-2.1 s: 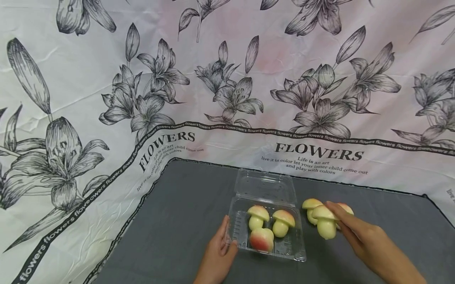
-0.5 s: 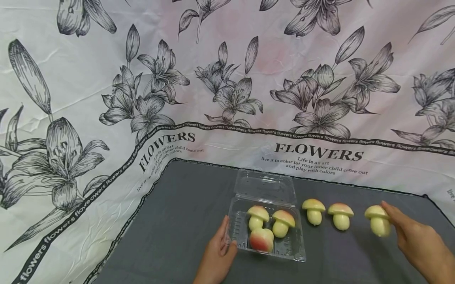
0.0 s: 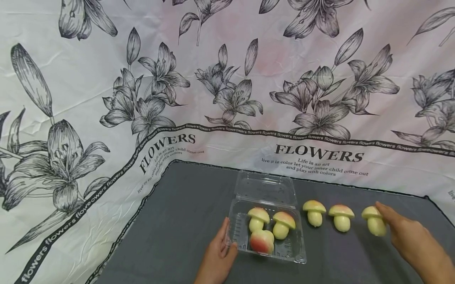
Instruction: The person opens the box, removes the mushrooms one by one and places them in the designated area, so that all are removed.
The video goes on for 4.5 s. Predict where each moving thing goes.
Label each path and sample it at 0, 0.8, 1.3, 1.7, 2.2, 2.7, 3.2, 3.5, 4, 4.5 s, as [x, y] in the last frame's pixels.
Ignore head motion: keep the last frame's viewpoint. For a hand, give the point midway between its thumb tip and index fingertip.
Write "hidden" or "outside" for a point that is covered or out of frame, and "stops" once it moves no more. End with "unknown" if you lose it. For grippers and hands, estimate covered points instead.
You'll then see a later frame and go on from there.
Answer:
right hand: [384, 211] [377, 218] [375, 216] [373, 214] [372, 211] [374, 213] [362, 206] [343, 204] [319, 207] [297, 212]

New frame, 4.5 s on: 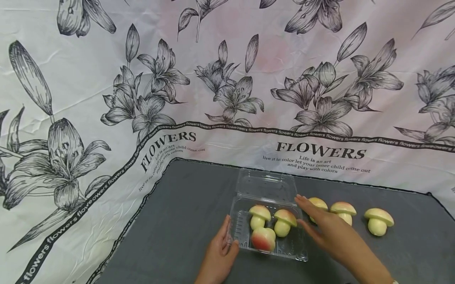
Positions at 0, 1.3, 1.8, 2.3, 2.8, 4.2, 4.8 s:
pale yellow mushroom with pink cap: [284, 222] [284, 222] [283, 225] [283, 225] [284, 224] [300, 219] [312, 219]
right hand: [298, 209] [285, 216] [284, 217] [284, 216] [286, 214] [303, 207] [314, 208]

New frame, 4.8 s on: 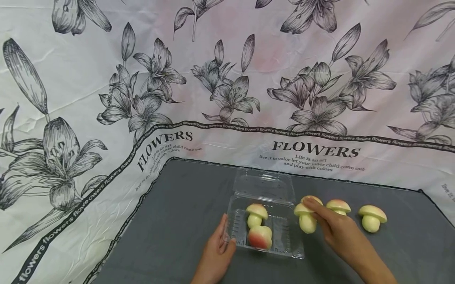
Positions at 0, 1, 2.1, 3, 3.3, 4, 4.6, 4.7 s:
pale yellow mushroom with pink cap: [307, 217] [315, 224] [314, 234] [314, 236] stops
right hand: [310, 206] [317, 213] [312, 223] [313, 228] [312, 229] [312, 224] [294, 208] [290, 205]

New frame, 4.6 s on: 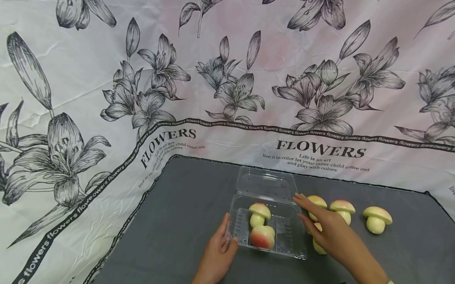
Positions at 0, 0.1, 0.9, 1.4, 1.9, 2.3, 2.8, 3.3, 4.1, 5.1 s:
pale yellow mushroom with pink cap: [259, 215] [259, 215] [259, 215] [259, 215] [258, 216] [256, 216] [258, 216] [262, 212] [278, 210] [310, 210]
right hand: [298, 208] [294, 205] [265, 207] [260, 207] [260, 210] [261, 210] [262, 208] [265, 205] [282, 201] [316, 202]

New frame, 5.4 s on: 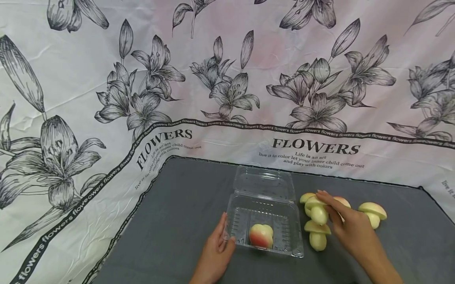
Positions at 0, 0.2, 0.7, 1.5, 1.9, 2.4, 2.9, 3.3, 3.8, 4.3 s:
pale yellow mushroom with pink cap: [318, 210] [326, 213] [337, 221] [345, 230] [346, 233] stops
right hand: [323, 202] [331, 204] [344, 209] [348, 218] [346, 223] [343, 227] [347, 231] [324, 229] [282, 252] [262, 252]

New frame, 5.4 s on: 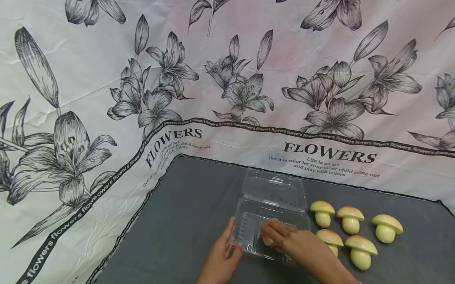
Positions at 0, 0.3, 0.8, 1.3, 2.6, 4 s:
pale yellow mushroom with red cap: [273, 238] [276, 238] [277, 235] [286, 229] [335, 222] [380, 234]
right hand: [275, 236] [280, 234] [283, 232] [294, 226] [345, 220] [391, 226]

